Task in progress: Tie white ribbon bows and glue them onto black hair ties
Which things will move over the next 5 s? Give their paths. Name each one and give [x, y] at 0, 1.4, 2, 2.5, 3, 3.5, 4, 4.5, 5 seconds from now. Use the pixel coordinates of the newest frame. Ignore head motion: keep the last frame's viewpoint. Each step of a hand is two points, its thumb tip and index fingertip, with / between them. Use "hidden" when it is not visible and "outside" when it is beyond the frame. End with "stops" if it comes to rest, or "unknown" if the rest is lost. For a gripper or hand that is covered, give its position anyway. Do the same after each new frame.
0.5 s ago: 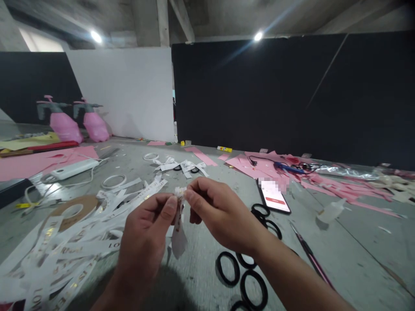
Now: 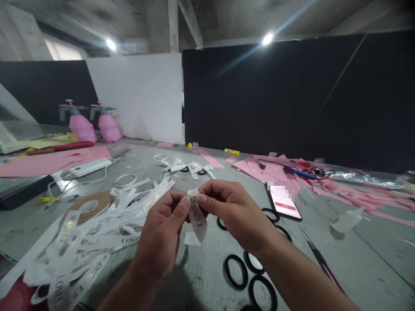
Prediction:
white ribbon with gold lettering: [194, 206] [193, 206] [189, 204] [192, 205] [212, 204] [218, 198] [237, 199] [203, 211] [211, 199]
left hand: [192, 197]/[192, 205] [198, 195]/[197, 202] [193, 189]/[188, 194] [196, 190]/[192, 196] [215, 207]/[217, 183] [195, 197]/[212, 200] [213, 219]/[223, 210] [208, 200]/[209, 211] [208, 203]/[206, 215]
right hand: [193, 197]/[198, 206] [195, 193]/[200, 206] [187, 199]/[194, 212] [192, 203]/[201, 211] [212, 202]/[212, 202] [225, 193]/[227, 197] [249, 169]/[253, 171] [207, 218]/[193, 191] [226, 186]/[214, 191]

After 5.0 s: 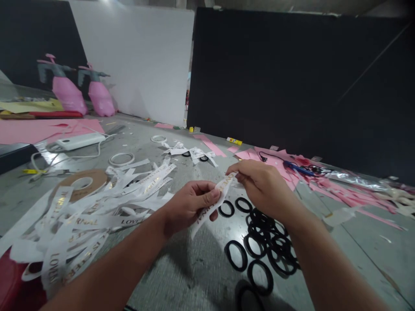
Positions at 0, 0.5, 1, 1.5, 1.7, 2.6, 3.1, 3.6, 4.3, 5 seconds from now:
white ribbon with gold lettering: [224, 187] [234, 203] [227, 195] [229, 193] [228, 192] [228, 201] [235, 203] [233, 204] [220, 197] [251, 254]
left hand: [225, 190]/[218, 202] [222, 222]/[239, 226] [230, 203]/[234, 182] [235, 200]/[237, 194] [231, 196]/[230, 200] [236, 205]/[234, 189] [236, 212]/[235, 203] [240, 207]/[239, 209] [220, 193]/[218, 200] [250, 270]/[237, 266]
right hand: [239, 174]/[225, 178] [238, 196]/[238, 190] [236, 212]/[227, 219] [240, 207]/[229, 211] [243, 204]/[232, 201] [234, 209]/[223, 208] [238, 203]/[233, 209] [237, 203]/[234, 200] [229, 210]/[234, 193] [239, 216]/[231, 212]

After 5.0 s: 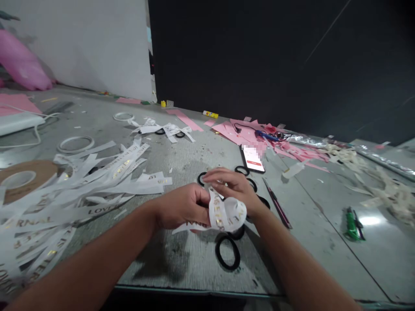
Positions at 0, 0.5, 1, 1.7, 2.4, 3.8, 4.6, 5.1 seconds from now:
white ribbon with gold lettering: [224, 213] [214, 182] [203, 166] [203, 173] [203, 175] [202, 174] [202, 178] [203, 178]
left hand: [223, 226]/[212, 226] [218, 191]/[207, 197] [197, 171]/[198, 177] [203, 178]/[200, 185] [204, 180]/[198, 188] [197, 179]/[192, 186] [196, 182]/[196, 189] [195, 178]/[195, 187]
right hand: [213, 183]/[206, 181] [206, 184]/[200, 180] [212, 172]/[212, 169] [210, 179]/[205, 176] [213, 175]/[209, 175] [211, 172]/[214, 179] [200, 184]/[200, 185] [204, 179]/[204, 186]

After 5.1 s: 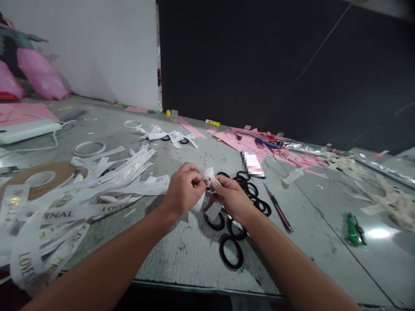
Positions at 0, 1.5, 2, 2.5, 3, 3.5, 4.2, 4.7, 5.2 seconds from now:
white ribbon with gold lettering: [208, 180] [208, 176] [207, 181] [209, 178] [210, 178] [209, 177] [198, 179] [199, 174] [199, 171]
left hand: [200, 180]/[201, 188] [200, 170]/[200, 176] [196, 169]/[196, 173] [196, 161]/[203, 172] [209, 174]/[207, 181] [205, 174]/[205, 180] [193, 160]/[191, 174] [212, 174]/[206, 180] [204, 167]/[196, 175]
right hand: [210, 181]/[209, 187] [212, 178]/[210, 185] [215, 176]/[211, 177] [222, 173]/[218, 174] [218, 173]/[210, 173] [210, 181]/[204, 179] [209, 189]/[201, 189] [211, 180]/[216, 191] [206, 185]/[212, 191]

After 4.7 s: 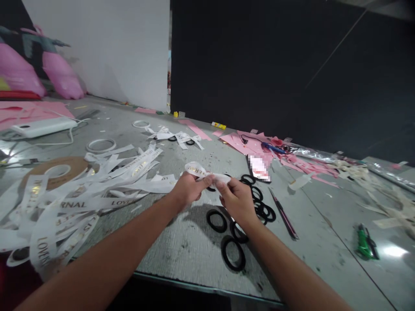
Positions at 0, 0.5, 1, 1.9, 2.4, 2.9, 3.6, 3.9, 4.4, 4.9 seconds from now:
white ribbon with gold lettering: [204, 175] [205, 171] [209, 179] [209, 182] [217, 175] [222, 172] [214, 174] [208, 179] [207, 174] [213, 183]
left hand: [218, 175]/[210, 181] [210, 168]/[202, 175] [210, 171]/[212, 177] [211, 167]/[206, 168] [216, 178]/[209, 170] [210, 174]/[207, 167] [215, 175]/[216, 177] [218, 182]/[215, 185] [214, 171]/[205, 182] [221, 184]/[218, 183]
right hand: [216, 181]/[220, 192] [211, 186]/[216, 192] [213, 184]/[212, 198] [232, 171]/[217, 174] [217, 179]/[218, 190] [225, 172]/[225, 176] [219, 179]/[223, 167] [213, 184]/[220, 169] [214, 183]/[220, 171] [219, 177]/[208, 180]

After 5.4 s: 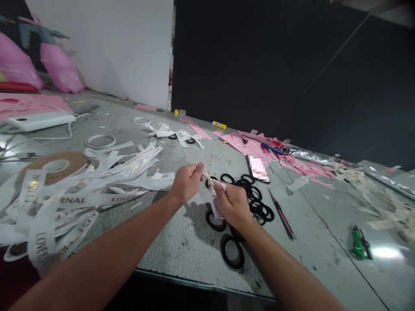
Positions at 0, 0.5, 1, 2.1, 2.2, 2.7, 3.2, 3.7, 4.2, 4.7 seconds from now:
white ribbon with gold lettering: [211, 183] [214, 189] [223, 181] [218, 184] [219, 184] [225, 180] [227, 181] [226, 183] [220, 178] [218, 178]
left hand: [206, 161]/[208, 177] [215, 169]/[214, 170] [223, 181]/[221, 175] [215, 186]/[216, 192] [216, 184]/[218, 191] [226, 189]/[220, 199] [223, 190]/[216, 203] [224, 200]/[218, 210] [222, 182]/[215, 194] [225, 185]/[219, 195]
right hand: [215, 183]/[222, 201] [215, 182]/[212, 187] [223, 174]/[221, 182] [226, 173]/[224, 183] [227, 173]/[224, 183] [227, 171]/[221, 180] [231, 170]/[224, 180] [229, 172]/[224, 183] [236, 169]/[225, 166] [222, 175]/[216, 185]

